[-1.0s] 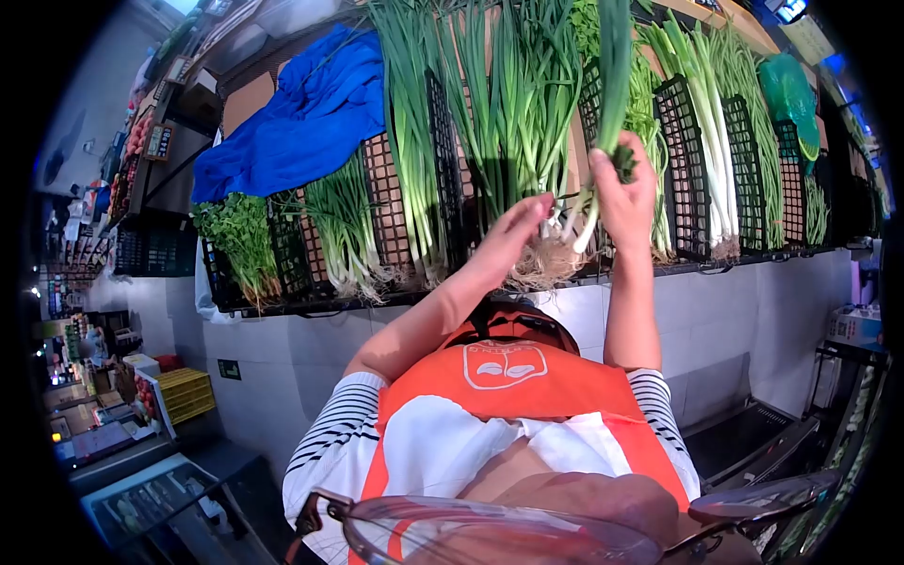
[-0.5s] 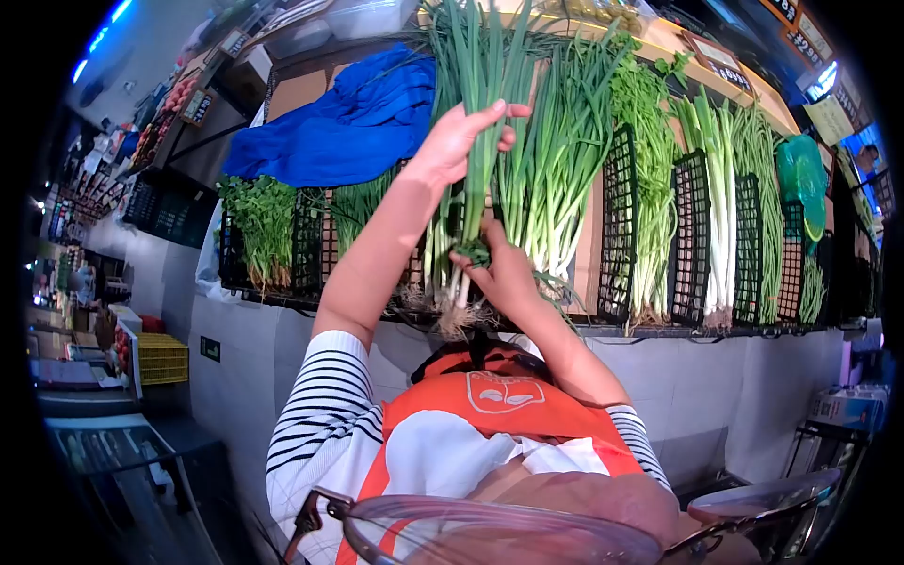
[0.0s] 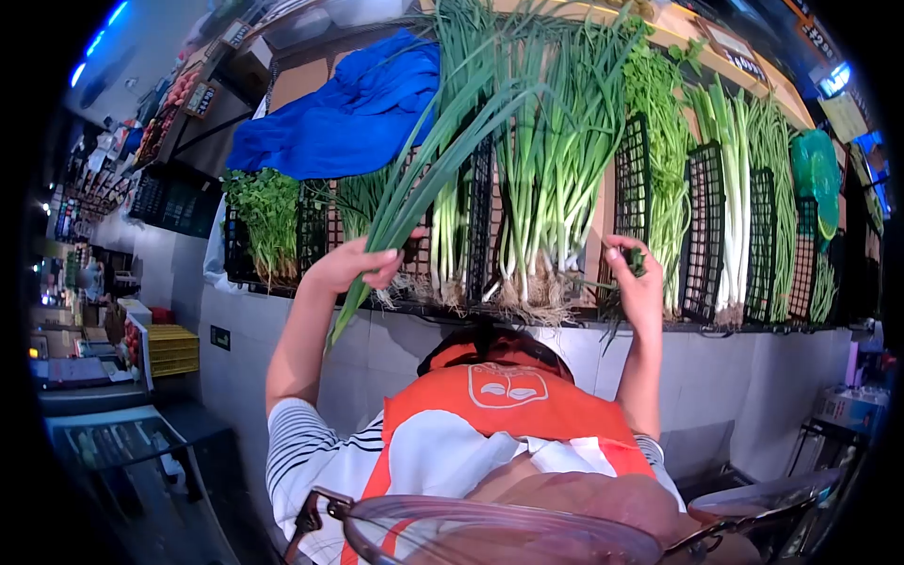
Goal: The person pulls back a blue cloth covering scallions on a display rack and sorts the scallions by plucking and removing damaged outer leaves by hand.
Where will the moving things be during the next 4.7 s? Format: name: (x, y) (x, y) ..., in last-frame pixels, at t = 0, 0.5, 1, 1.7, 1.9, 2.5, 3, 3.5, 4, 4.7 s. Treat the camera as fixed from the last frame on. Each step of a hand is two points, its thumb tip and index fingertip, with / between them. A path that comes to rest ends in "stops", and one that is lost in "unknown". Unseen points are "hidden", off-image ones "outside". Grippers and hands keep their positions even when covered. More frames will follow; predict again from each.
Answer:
bunch of long green scallions: (395, 219) (406, 261) (404, 274) (407, 272) (409, 276) (411, 280) (411, 272) (415, 273) (408, 278) (397, 278)
handful of torn scallion leaves: (630, 266) (625, 275) (522, 131) (504, 132) (536, 109) (464, 178) (519, 91) (531, 209) (540, 256) (543, 201)
left hand: (396, 255)/(419, 233) (387, 316)/(403, 294) (385, 327)/(401, 307) (393, 315)/(411, 300) (393, 317)/(411, 302) (396, 320)/(413, 305) (395, 314)/(409, 313) (403, 307)/(407, 316) (393, 315)/(408, 304) (378, 323)/(393, 307)
right hand: (611, 253)/(610, 241) (619, 244)/(618, 233) (519, 141)/(511, 120) (493, 143)/(504, 128) (518, 112)/(529, 105) (476, 181)/(457, 171) (499, 91)/(513, 91) (523, 218)/(513, 191) (532, 257)/(531, 230) (554, 194)/(536, 179)

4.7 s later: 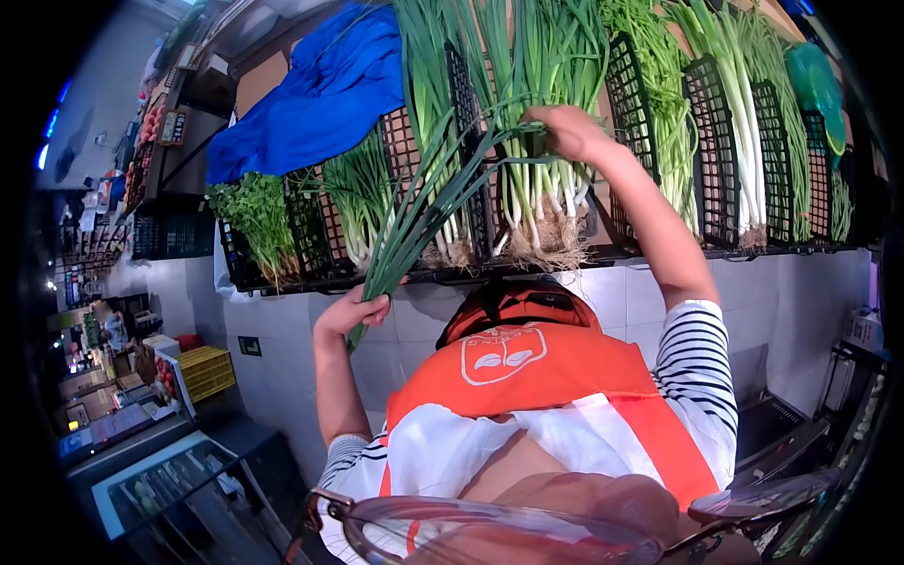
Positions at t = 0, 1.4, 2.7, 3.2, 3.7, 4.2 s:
bunch of long green scallions: (398, 250) (254, 96) (514, 109) hidden hidden hidden
handful of torn scallion leaves: (537, 140) (649, 192) (619, 208) (613, 214) stops
left hand: (387, 301)/(401, 280) (237, 63)/(251, 48) (528, 178)/(495, 158) (526, 174)/(514, 170) (537, 156)/(521, 145) (536, 176)/(519, 147)
right hand: (547, 130)/(525, 119) (626, 183)/(618, 199) (619, 179)/(605, 191) (608, 194)/(597, 209) (600, 195)/(591, 210) (610, 193)/(598, 210)

